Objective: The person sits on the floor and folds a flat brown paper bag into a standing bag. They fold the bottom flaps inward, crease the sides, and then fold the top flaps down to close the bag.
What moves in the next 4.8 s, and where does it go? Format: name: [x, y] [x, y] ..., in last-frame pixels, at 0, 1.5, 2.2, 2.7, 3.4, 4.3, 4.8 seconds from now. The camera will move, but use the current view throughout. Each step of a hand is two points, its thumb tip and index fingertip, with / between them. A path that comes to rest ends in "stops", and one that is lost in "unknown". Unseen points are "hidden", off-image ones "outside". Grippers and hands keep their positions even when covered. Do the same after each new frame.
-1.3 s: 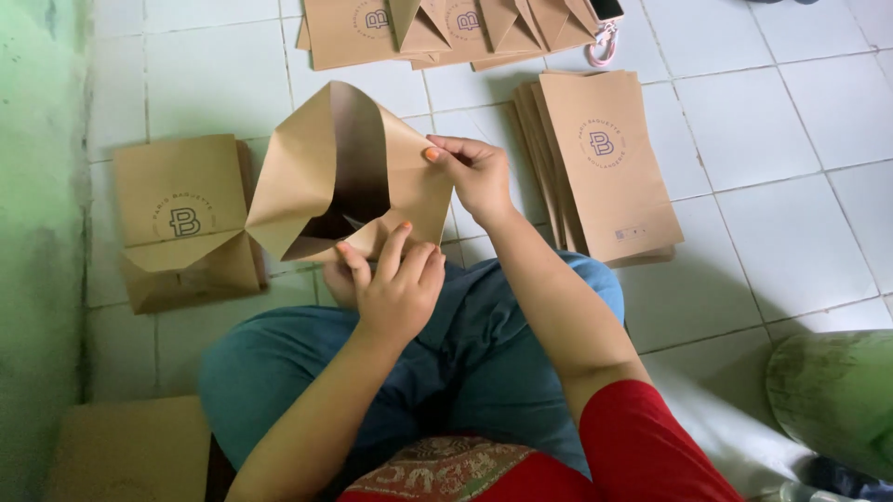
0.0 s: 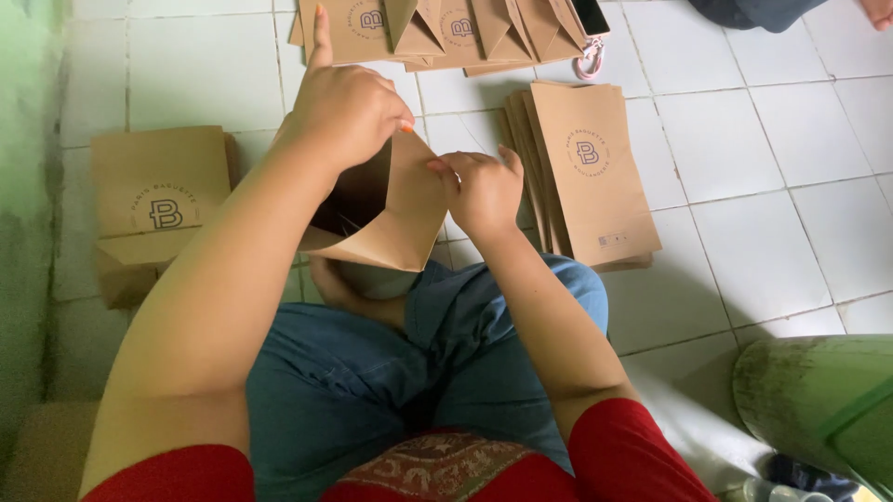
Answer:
brown paper bag with logo: [366, 188] [354, 163] [329, 172] [341, 171] [338, 160] [346, 154] [373, 165]
left hand: [408, 110]/[406, 131] [358, 229]/[355, 226] [357, 211]/[348, 219] [315, 197]/[307, 181] [246, 155]/[224, 136] [269, 168]/[252, 127] [305, 223]/[311, 207]
right hand: [441, 161]/[438, 168] [364, 239]/[369, 230] [398, 251]/[410, 246] [411, 246]/[419, 245] [425, 153]/[444, 155] [428, 157]/[432, 147] [437, 203]/[431, 196]

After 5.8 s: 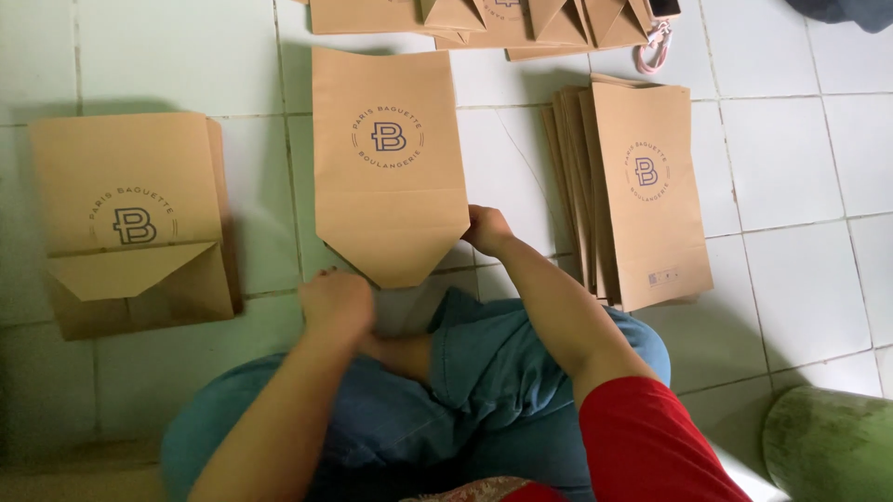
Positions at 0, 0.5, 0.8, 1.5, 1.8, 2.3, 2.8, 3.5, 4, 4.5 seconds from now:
brown paper bag with logo: [389, 165] [374, 160] stops
left hand: [348, 298]/[355, 301] [447, 286]/[424, 251] [455, 284]/[422, 255] [459, 290]/[428, 252] [453, 294]/[425, 253] [451, 291]/[426, 253] [453, 290]/[427, 253] [453, 289]/[428, 251] [456, 286]/[427, 244] [455, 287]/[429, 255]
right hand: [458, 234]/[454, 217] [446, 239]/[450, 228] [449, 230]/[451, 229] [443, 237]/[453, 218] [443, 231]/[450, 216] [447, 218]/[448, 207] [448, 208]/[443, 195] [443, 205]/[443, 200] [446, 206]/[442, 200] [446, 207]/[443, 189]

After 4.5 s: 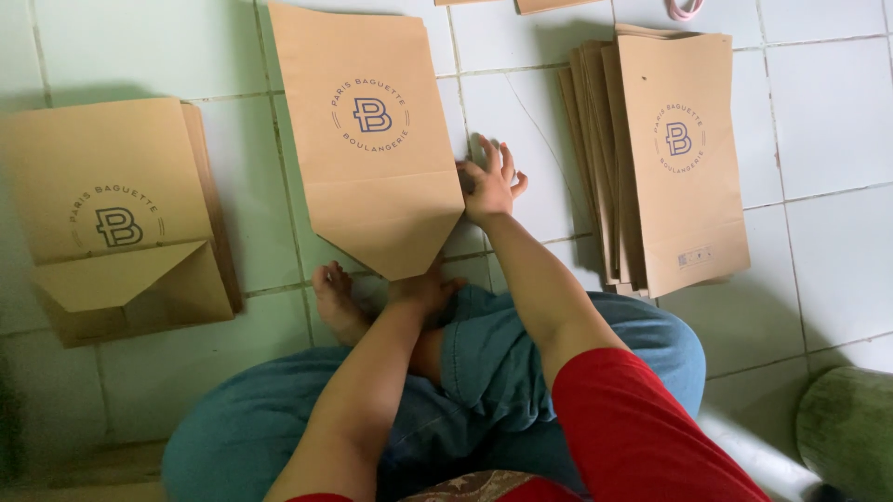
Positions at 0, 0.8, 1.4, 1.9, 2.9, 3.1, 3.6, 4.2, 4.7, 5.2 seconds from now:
left hand: [467, 276]/[438, 240] [466, 280]/[439, 237] [477, 276]/[443, 230] [476, 212]/[459, 170] [452, 222]/[436, 181] [454, 222]/[431, 182] [447, 217]/[430, 182] [447, 218]/[427, 182] [446, 219]/[430, 182] [446, 225]/[417, 184]
right hand: [455, 188]/[451, 168] [455, 198]/[450, 163] [453, 181]/[467, 145] [453, 174]/[468, 142] [444, 184]/[465, 139] [442, 180]/[466, 137] [464, 179]/[465, 168] [444, 202]/[439, 187] [440, 197]/[419, 176] [400, 186]/[398, 146]

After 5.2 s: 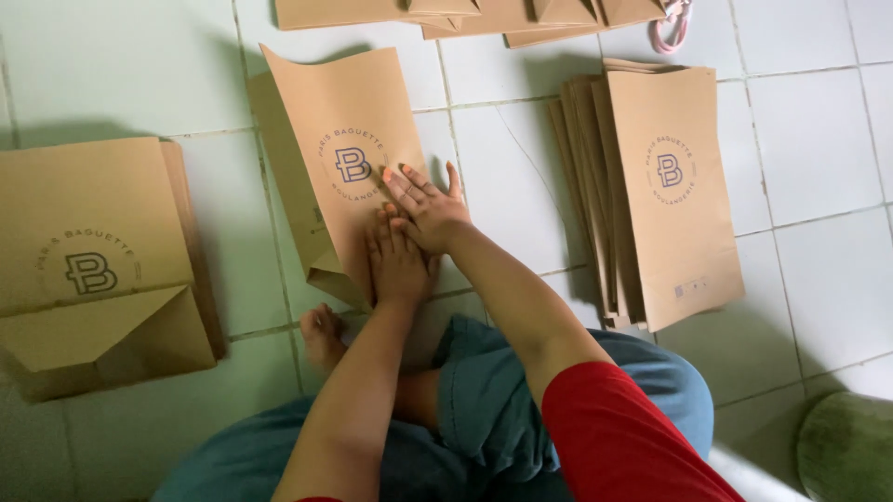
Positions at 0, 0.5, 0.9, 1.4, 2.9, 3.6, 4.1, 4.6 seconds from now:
brown paper bag with logo: [350, 176] [349, 168] [381, 174] [402, 170] [399, 171] [406, 180] [395, 173] [393, 176]
left hand: [438, 258]/[407, 217] [439, 249]/[403, 208] [441, 294]/[429, 280] [348, 240]/[342, 237] [344, 233]/[340, 215] [353, 231]/[352, 222] [347, 230]/[341, 220] [338, 234]/[331, 216]
right hand: [390, 221]/[388, 181] [394, 196]/[385, 163] [454, 255]/[437, 220] [459, 254]/[453, 215] [458, 255]/[452, 216] [347, 282]/[352, 225] [374, 272]/[362, 238] [372, 270]/[361, 234]

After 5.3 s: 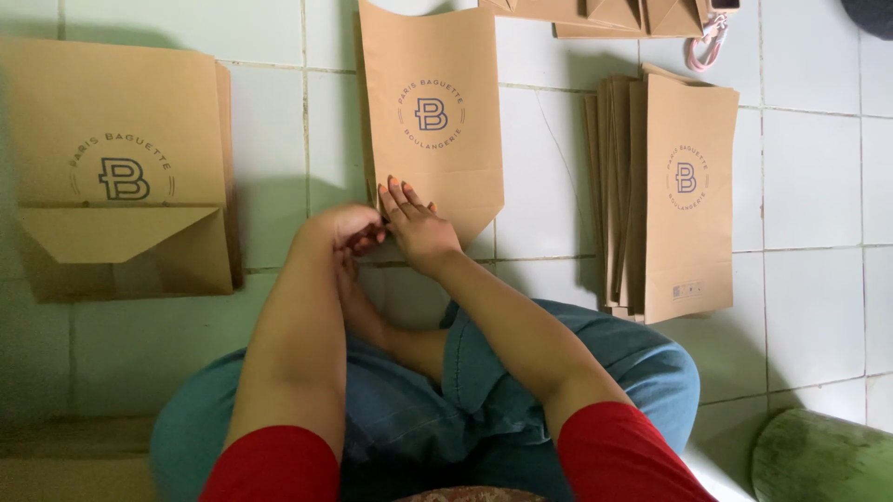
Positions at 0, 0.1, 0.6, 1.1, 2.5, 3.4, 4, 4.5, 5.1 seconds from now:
brown paper bag with logo: [433, 134] [432, 133] [437, 130] [428, 128] [420, 124] [454, 118] [443, 133] [443, 140] [441, 141]
left hand: [382, 229]/[382, 242] [383, 236]/[383, 248] [361, 201]/[347, 190] [351, 201]/[313, 176] [366, 213]/[312, 171] [390, 189]/[362, 150] [379, 174]/[381, 174] [386, 185]/[372, 178] [369, 192]/[320, 161]
right hand: [391, 226]/[384, 188] [390, 226]/[383, 189] [367, 279]/[375, 270] [373, 255]/[379, 224] [426, 276]/[434, 281] [422, 204]/[419, 182] [391, 225]/[391, 189] [391, 228]/[386, 197] [365, 247]/[371, 209]

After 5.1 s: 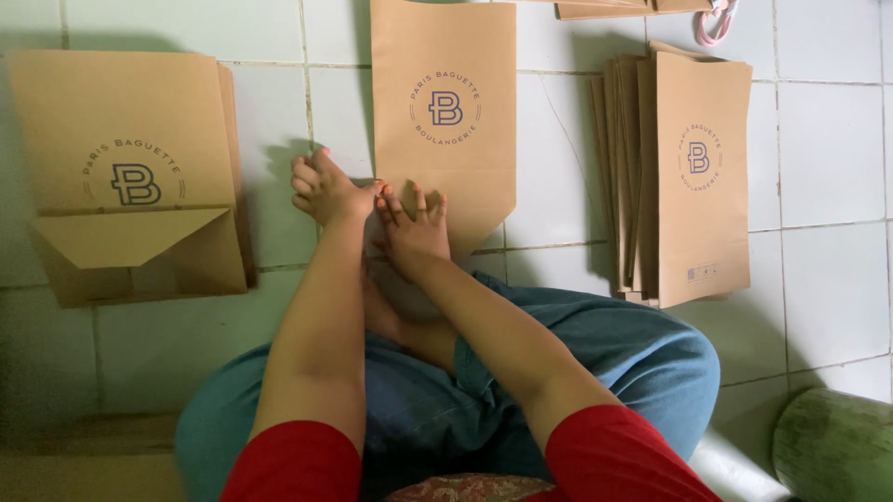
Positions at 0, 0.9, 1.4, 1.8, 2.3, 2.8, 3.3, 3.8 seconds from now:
left hand: [376, 185]/[326, 155] [381, 175]/[352, 138] [422, 196]/[401, 160] [421, 193]/[379, 156] [414, 241]/[385, 163] [431, 256]/[394, 168] [422, 224]/[408, 171] [419, 233]/[390, 163]
right hand: [374, 240]/[379, 201] [431, 274]/[435, 256] [407, 203]/[421, 161] [463, 201]/[473, 159] [472, 218]/[476, 166] [458, 253]/[465, 176] [417, 217]/[422, 166] [480, 220]/[473, 163]

